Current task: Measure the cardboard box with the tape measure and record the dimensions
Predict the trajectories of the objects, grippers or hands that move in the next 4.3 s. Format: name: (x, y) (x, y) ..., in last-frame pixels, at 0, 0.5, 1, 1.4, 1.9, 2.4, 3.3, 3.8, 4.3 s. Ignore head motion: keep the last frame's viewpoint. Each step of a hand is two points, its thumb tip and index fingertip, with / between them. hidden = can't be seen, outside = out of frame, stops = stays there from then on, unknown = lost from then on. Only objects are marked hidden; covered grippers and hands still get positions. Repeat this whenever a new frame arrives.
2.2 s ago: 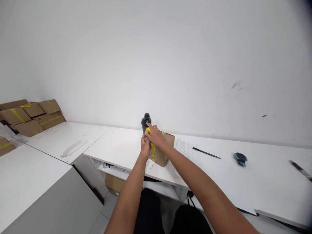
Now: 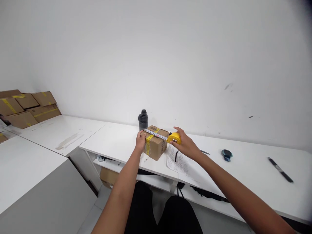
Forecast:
small cardboard box with yellow tape: (156, 143) (156, 143) (156, 143) (156, 143) (155, 143) (153, 143) (145, 152) (147, 154) (147, 150)
yellow tape measure: (174, 138) (176, 139) (176, 140) (175, 141) (165, 135) (156, 129) (142, 135) (133, 139) (163, 137)
left hand: (145, 133)/(144, 130) (145, 133)/(144, 130) (145, 133)/(144, 130) (145, 133)/(144, 130) (146, 133)/(144, 130) (144, 134)/(142, 131) (137, 149)/(130, 143) stops
right hand: (171, 141)/(173, 127) (173, 142)/(175, 129) (174, 143)/(176, 131) (173, 143)/(173, 134) (162, 137)/(161, 129) (154, 128)/(161, 120) unknown

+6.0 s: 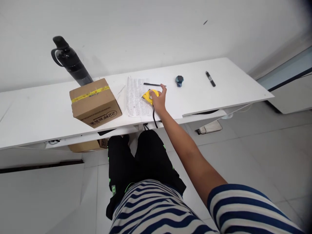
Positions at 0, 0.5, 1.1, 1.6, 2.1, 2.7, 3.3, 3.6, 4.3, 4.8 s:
yellow tape measure: (151, 96) (149, 94) (85, 96) stops
right hand: (152, 91)/(161, 85) (150, 84)/(155, 80) (78, 84)/(84, 78) (158, 85)/(157, 85) (151, 80)/(151, 89) (145, 91)/(149, 98) (146, 92)/(149, 99) (146, 91)/(150, 98) stops

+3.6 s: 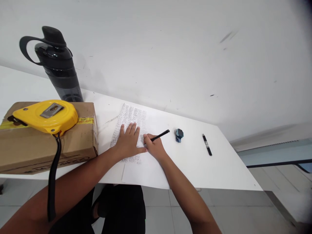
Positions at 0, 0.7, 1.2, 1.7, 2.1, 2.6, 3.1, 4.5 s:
small cardboard box with yellow tape: (50, 138) (50, 138) (50, 138) (50, 138) (50, 138) (50, 138) (50, 138) (29, 164)
thin black pen: (158, 136) (157, 136) (158, 135) (156, 134) (157, 134) (156, 134) (161, 141) (141, 140)
right hand: (145, 135)/(146, 145) (145, 135)/(149, 145) (147, 134)/(149, 144) (145, 135)/(149, 144) (146, 134)/(152, 143) (145, 135)/(151, 145) (149, 134)/(146, 136) (91, 119)/(95, 115)

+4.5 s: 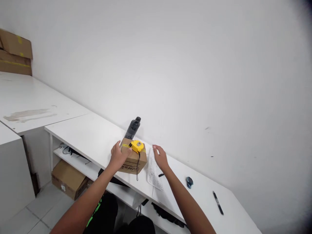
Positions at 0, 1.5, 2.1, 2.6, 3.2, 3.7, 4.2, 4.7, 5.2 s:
small cardboard box with yellow tape: (132, 157) (129, 165) (133, 162) (141, 161) (142, 160) (141, 160) (142, 158) (138, 158) (122, 160)
yellow tape measure: (137, 146) (133, 144) (145, 157) (140, 136) (137, 137) (137, 137) (143, 180) (155, 153) (130, 145)
left hand: (130, 148)/(122, 141) (128, 147)/(129, 146) (128, 146)/(129, 144) (127, 141)/(123, 139) (134, 138)/(135, 142) (133, 140)/(133, 142) (133, 141)/(135, 142) (130, 141)/(133, 141) (106, 146)/(106, 143)
right hand: (154, 147)/(152, 146) (133, 149)/(132, 141) (147, 161)/(147, 149) (144, 137)/(146, 132) (136, 138)/(142, 131) (136, 139)/(139, 136) (141, 179)/(148, 175) (153, 153)/(158, 152) (130, 145)/(131, 143)

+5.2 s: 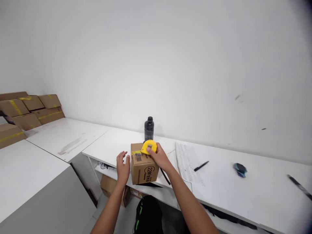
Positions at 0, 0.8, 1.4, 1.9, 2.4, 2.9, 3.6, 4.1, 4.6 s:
small cardboard box with yellow tape: (145, 164) (152, 166) (155, 165) (156, 165) (166, 159) (170, 162) (168, 158) (168, 162) (167, 156)
yellow tape measure: (149, 147) (144, 144) (145, 142) (149, 143) (181, 142) (160, 141) (197, 150) (161, 142) (198, 149)
left hand: (128, 155)/(128, 152) (142, 152)/(141, 147) (145, 151)/(144, 147) (146, 151)/(144, 145) (157, 149)/(153, 142) (161, 149)/(161, 144) (160, 148)/(157, 142) (160, 147)/(160, 144) (160, 146)/(157, 140)
right hand: (147, 147)/(148, 145) (142, 147)/(145, 144) (144, 147)/(147, 143) (146, 149)/(152, 146) (180, 148)/(180, 142) (160, 146)/(162, 141) (199, 157)/(199, 152) (161, 146)/(163, 141) (193, 151)/(198, 145)

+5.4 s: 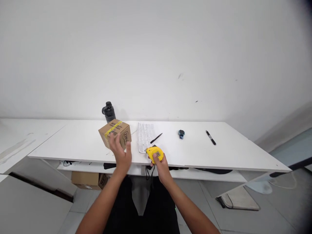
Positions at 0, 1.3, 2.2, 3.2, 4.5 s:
yellow tape measure: (155, 154) (147, 129) (149, 130) stops
thin black pen: (156, 138) (166, 132) stops
left hand: (130, 141)/(121, 134) (149, 128)/(142, 126) (151, 130)/(151, 125) (150, 129)/(150, 127) (148, 128)/(150, 127)
right hand: (154, 152)/(154, 151) (159, 131)/(158, 136) (156, 135)/(159, 141) (157, 135)/(162, 139) (160, 135)/(165, 139)

